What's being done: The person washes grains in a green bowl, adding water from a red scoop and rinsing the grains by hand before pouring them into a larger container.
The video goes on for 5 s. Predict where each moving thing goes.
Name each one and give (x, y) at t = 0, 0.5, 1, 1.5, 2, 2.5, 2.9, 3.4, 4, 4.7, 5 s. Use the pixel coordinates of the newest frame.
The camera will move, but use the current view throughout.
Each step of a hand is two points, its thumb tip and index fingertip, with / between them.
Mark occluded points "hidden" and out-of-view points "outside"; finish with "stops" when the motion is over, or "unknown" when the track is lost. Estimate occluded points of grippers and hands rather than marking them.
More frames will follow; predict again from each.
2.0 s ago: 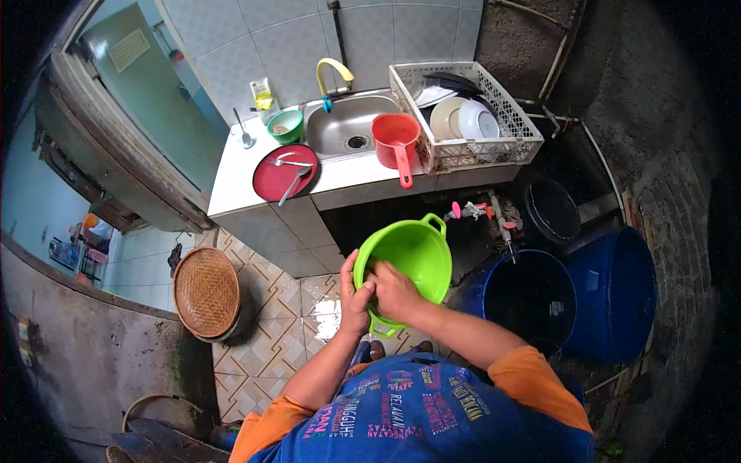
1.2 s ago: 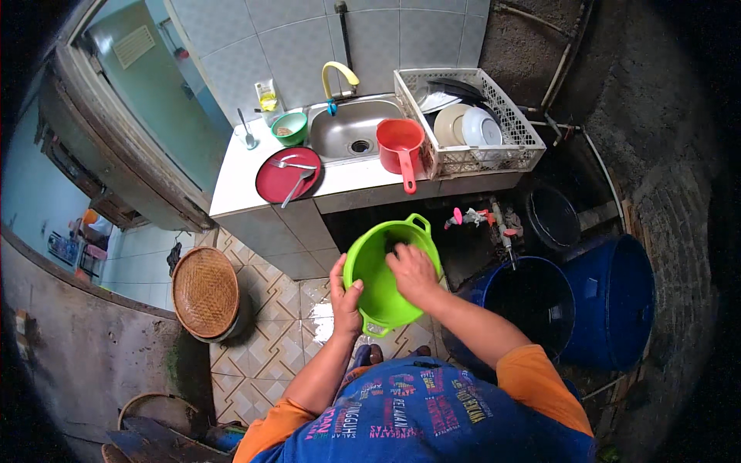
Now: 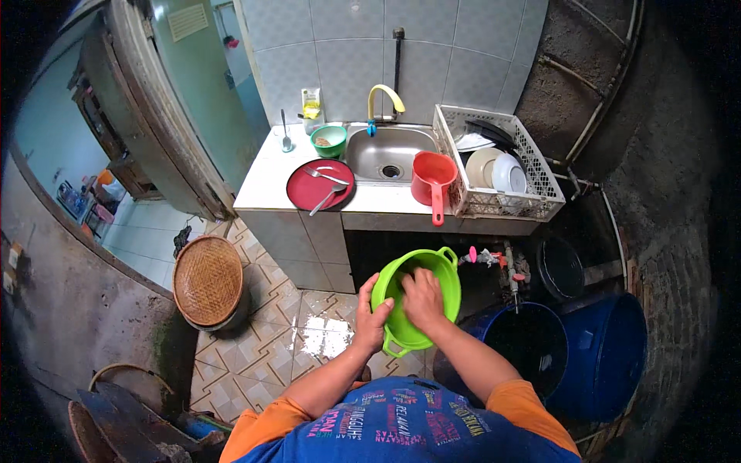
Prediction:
lime green two-handled bowl: (417, 299) (397, 292) (400, 292) (388, 297) (385, 260) (382, 272) (396, 301) (372, 279) (375, 283) stops
steel wool scourer: (404, 275) (401, 321) (431, 278) (432, 268) (409, 306) (400, 258) (409, 254) (420, 280) (367, 297) (370, 307) (359, 275)
left hand: (391, 301)/(379, 276) (360, 281)/(352, 276) (377, 288)/(368, 292) (336, 271)/(361, 281) (340, 273)/(362, 268) (340, 273)/(365, 272) (349, 286)/(370, 291) (333, 275)/(359, 263) (340, 280)/(366, 274) (336, 277)/(365, 273) (346, 287)/(371, 287)
right hand: (407, 296)/(406, 283) (413, 340)/(402, 326) (435, 311)/(436, 287) (424, 285)/(427, 271) (408, 299)/(423, 284) (397, 291)/(398, 263) (416, 257)/(410, 252) (412, 297)/(417, 280) (383, 322)/(368, 306) (386, 332)/(371, 318) (375, 300)/(366, 284)

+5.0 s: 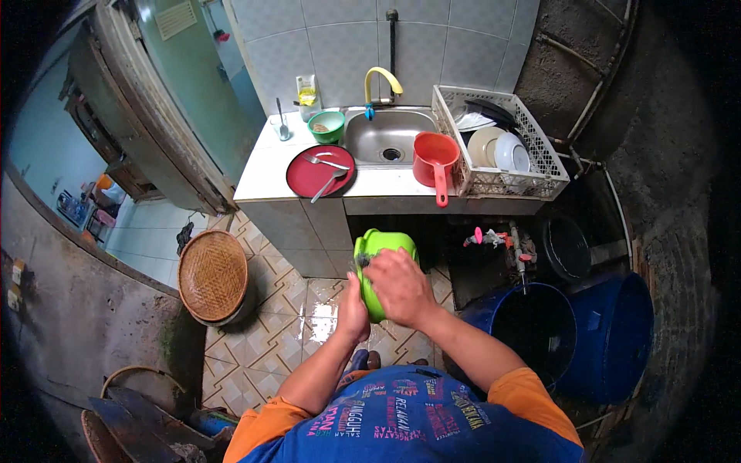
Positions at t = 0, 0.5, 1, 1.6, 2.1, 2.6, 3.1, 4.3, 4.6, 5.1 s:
lime green two-handled bowl: (384, 269) (384, 295) (367, 270) (371, 248) (370, 253) (373, 253) (384, 266) (375, 269) (377, 281) (373, 288)
steel wool scourer: (365, 260) (376, 263) (380, 278) (384, 294) (378, 298) (384, 298) (369, 300) (416, 290) (411, 269) (429, 288)
left hand: (351, 274)/(377, 273) (349, 284)/(374, 296) (308, 272)/(340, 257) (318, 262)/(348, 244) (317, 264)/(347, 245) (326, 264)/(357, 248) (343, 270)/(374, 261) (324, 277)/(353, 261) (330, 282)/(358, 270) (316, 285)/(348, 276)
right hand: (382, 286)/(372, 270) (391, 272)/(386, 261) (423, 265)/(417, 258) (390, 315)/(386, 300) (391, 318)/(384, 303) (392, 318)/(384, 306) (386, 325)/(378, 312) (411, 290)/(423, 274) (400, 294)/(404, 266) (419, 251)/(407, 254)

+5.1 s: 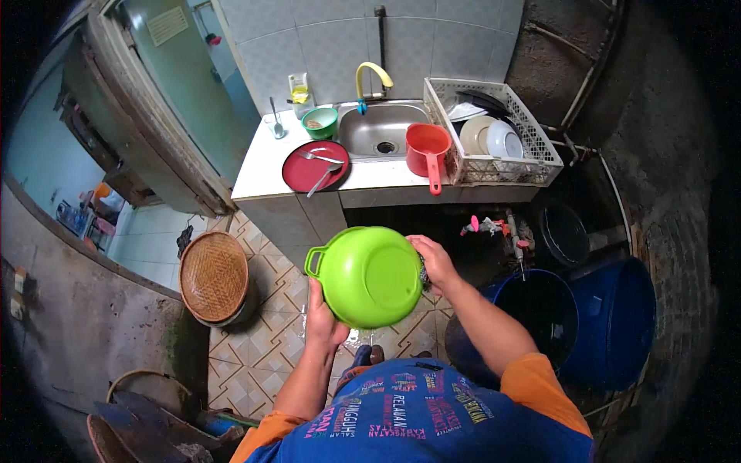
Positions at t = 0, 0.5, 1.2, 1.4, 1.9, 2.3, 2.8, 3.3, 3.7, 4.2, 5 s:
lime green two-handled bowl: (369, 277) (344, 262) (295, 315) (296, 315) (312, 304) (323, 313) (366, 313) (380, 319) (365, 320) (403, 285) (387, 262)
steel wool scourer: (425, 275) (390, 253) (385, 166) stops
red water scoop: (427, 149) (427, 149) (427, 149) (427, 149) (435, 152) (430, 169) (526, 312) (522, 332) (513, 325) (514, 293) (428, 249)
left hand: (312, 277)/(344, 266) (299, 280)/(325, 259) (263, 321)/(284, 317) (266, 321)/(286, 318) (293, 305)/(304, 311) (308, 308)/(317, 311) (362, 314)/(359, 309) (377, 342)/(372, 336) (371, 354)/(360, 349) (398, 317)/(399, 313) (394, 269)/(387, 262)
right hand: (414, 239)/(402, 242) (376, 287)/(386, 257) (380, 178)/(387, 160) (378, 175)/(383, 154) (432, 176)/(443, 176) (433, 218)/(431, 218) (511, 349)/(513, 350) (506, 348)/(506, 348) (503, 338)/(502, 338) (521, 335)/(520, 330) (442, 288)/(444, 278)

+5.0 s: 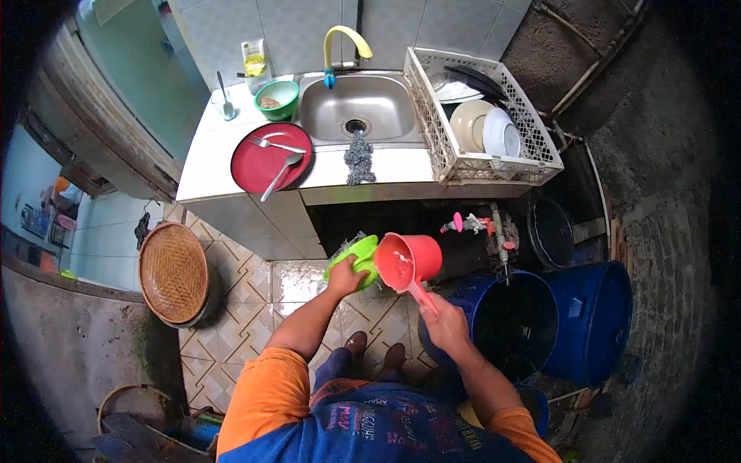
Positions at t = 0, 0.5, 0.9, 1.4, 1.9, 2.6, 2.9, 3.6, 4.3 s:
lime green two-handled bowl: (358, 262) (361, 251) (356, 252) (366, 279) (379, 255) (355, 258) (338, 283) (322, 302) (417, 307)
red water scoop: (408, 260) (408, 239) (415, 238) (409, 239) (422, 229) (442, 236) (423, 182) (419, 146) (415, 145)
left hand: (366, 271)/(358, 261) (338, 242)/(352, 244) (321, 249)/(341, 249) (367, 285)/(363, 282) (378, 256)/(374, 249) (320, 265)/(345, 266) (306, 287)/(322, 288) (300, 318)/(304, 319) (388, 353)/(397, 336)
right hand: (424, 309)/(426, 296) (423, 296)/(425, 282) (428, 293)/(430, 281) (424, 301)/(427, 283) (433, 306)/(438, 289) (456, 302)/(458, 287) (449, 241)/(441, 231) (457, 182)/(430, 184) (450, 317)/(436, 300)

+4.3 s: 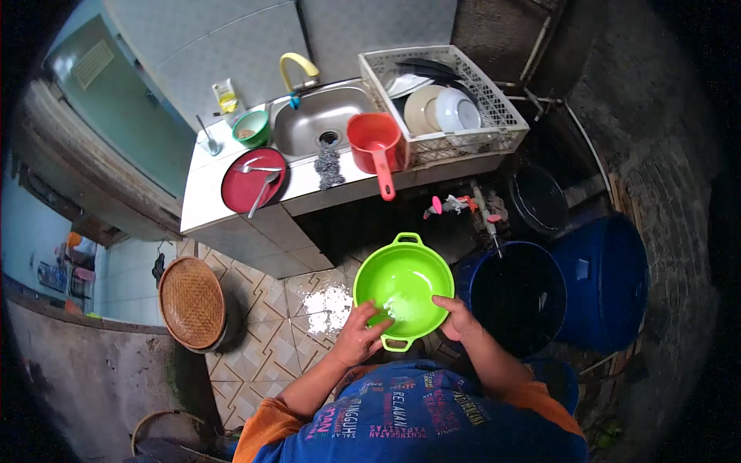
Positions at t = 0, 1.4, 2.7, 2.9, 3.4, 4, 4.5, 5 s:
lime green two-handled bowl: (403, 291) (409, 291) (430, 275) (496, 242) (434, 292) (418, 290) (475, 322) (455, 363)
left hand: (383, 339)/(387, 320) (328, 284)/(344, 256) (369, 291)/(350, 274) (325, 286)/(338, 281) (330, 274)/(361, 265) (354, 243)/(386, 241) (424, 268)/(432, 279) (445, 325)/(442, 340)
right hand: (435, 295)/(423, 282) (447, 312)/(469, 251) (461, 292)/(457, 290) (528, 270)/(510, 256) (467, 285)/(452, 286) (472, 279)/(458, 286) (471, 335)/(474, 335) (444, 379)/(452, 378)

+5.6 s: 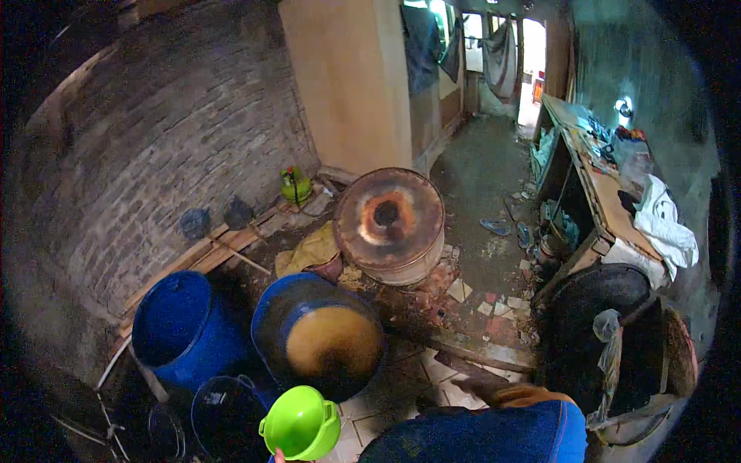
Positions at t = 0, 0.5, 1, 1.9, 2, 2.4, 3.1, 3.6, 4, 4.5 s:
lime green two-handled bowl: (301, 424) (346, 383) (375, 353) (417, 328) (417, 326) (431, 332) (482, 275) (496, 294) (495, 296) (482, 301)
left hand: (278, 449)/(289, 438) (316, 404)/(328, 396) (342, 370)/(347, 360) (385, 339)/(380, 320) (386, 340)/(381, 320) (393, 337)/(393, 322) (461, 354)/(462, 342) (422, 346)/(423, 341) (417, 345)/(420, 341) (427, 326)/(424, 318)
right hand: (449, 382)/(454, 383) (472, 338)/(453, 346) (482, 369)/(475, 380) (462, 327)/(448, 324) (461, 328)/(449, 322) (466, 333)/(449, 336) (503, 297)/(495, 291) (512, 313)/(519, 304) (511, 313)/(522, 304) (510, 314)/(508, 306)

